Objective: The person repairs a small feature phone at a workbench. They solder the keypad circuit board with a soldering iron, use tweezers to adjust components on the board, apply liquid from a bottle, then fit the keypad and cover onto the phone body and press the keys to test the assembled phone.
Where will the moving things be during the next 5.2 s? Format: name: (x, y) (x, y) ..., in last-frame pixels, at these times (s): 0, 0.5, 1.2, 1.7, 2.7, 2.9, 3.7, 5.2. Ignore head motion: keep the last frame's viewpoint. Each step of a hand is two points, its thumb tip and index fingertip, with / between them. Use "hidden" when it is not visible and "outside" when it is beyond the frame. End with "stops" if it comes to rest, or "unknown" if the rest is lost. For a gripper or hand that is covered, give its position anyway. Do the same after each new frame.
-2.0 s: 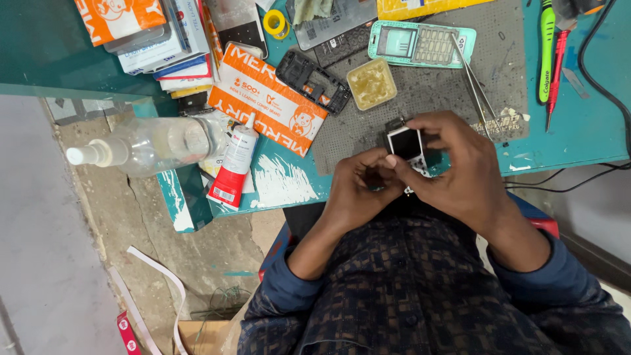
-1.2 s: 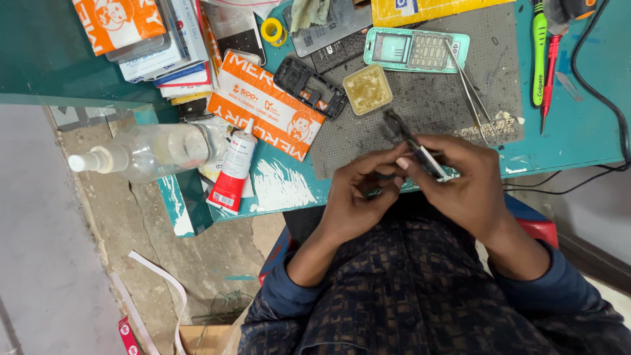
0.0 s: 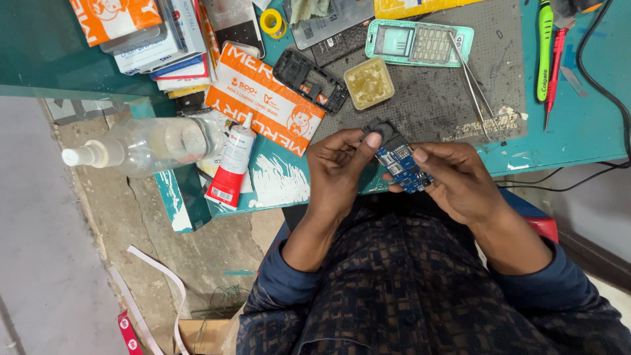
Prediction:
phone circuit board with screen: (397, 157) (419, 146) (425, 137) (426, 137) (380, 146) (376, 146) (404, 160) (394, 159)
black phone housing: (310, 81) (316, 85) (289, 85) (286, 103) (366, 138) (363, 137) (404, 152) (393, 154)
left hand: (375, 140)/(377, 140) (303, 106)/(300, 50) (291, 115)/(258, 46) (299, 132)/(222, 48) (333, 132)/(356, 85) (351, 124)/(356, 85) (395, 150)/(399, 132) (382, 131)/(382, 139)
right hand: (423, 155)/(400, 153) (448, 144)/(417, 145) (453, 132)/(424, 135) (456, 135)/(424, 135) (375, 171)/(378, 149) (373, 183)/(372, 148) (419, 158)/(418, 150) (422, 202)/(415, 177)

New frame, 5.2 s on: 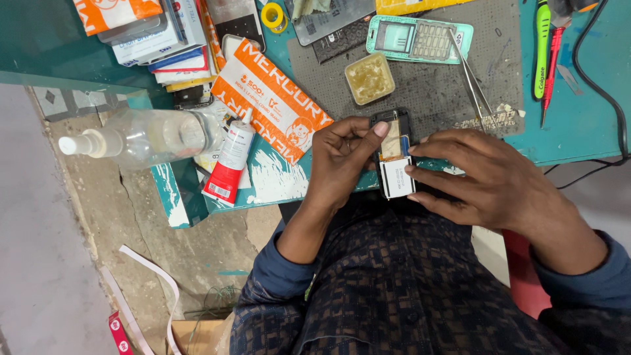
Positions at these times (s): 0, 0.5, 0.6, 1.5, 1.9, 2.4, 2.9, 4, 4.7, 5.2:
phone circuit board with screen: (393, 156) (402, 159) (403, 156) (402, 138) (396, 137) (404, 144) (397, 142) (397, 144) (401, 145) (411, 148)
black phone housing: (392, 151) (400, 155) (400, 153) (398, 134) (393, 135) (400, 142) (393, 140) (392, 142) (396, 143) (406, 146)
left hand: (382, 128)/(382, 135) (375, 130)/(387, 131) (375, 131)/(387, 133) (387, 163)/(384, 93) (382, 163)/(388, 93) (393, 177)/(391, 98) (393, 177)/(380, 95) (400, 183)/(364, 104) (405, 185)/(365, 106) (406, 179)/(384, 96)
right hand: (420, 199)/(414, 174) (412, 147)/(415, 126) (410, 144)/(413, 121) (424, 168)/(418, 157) (417, 204)/(419, 188) (427, 202)/(424, 190) (423, 214)/(418, 205) (422, 209)/(426, 199) (427, 212)/(430, 200) (437, 219)/(438, 201)

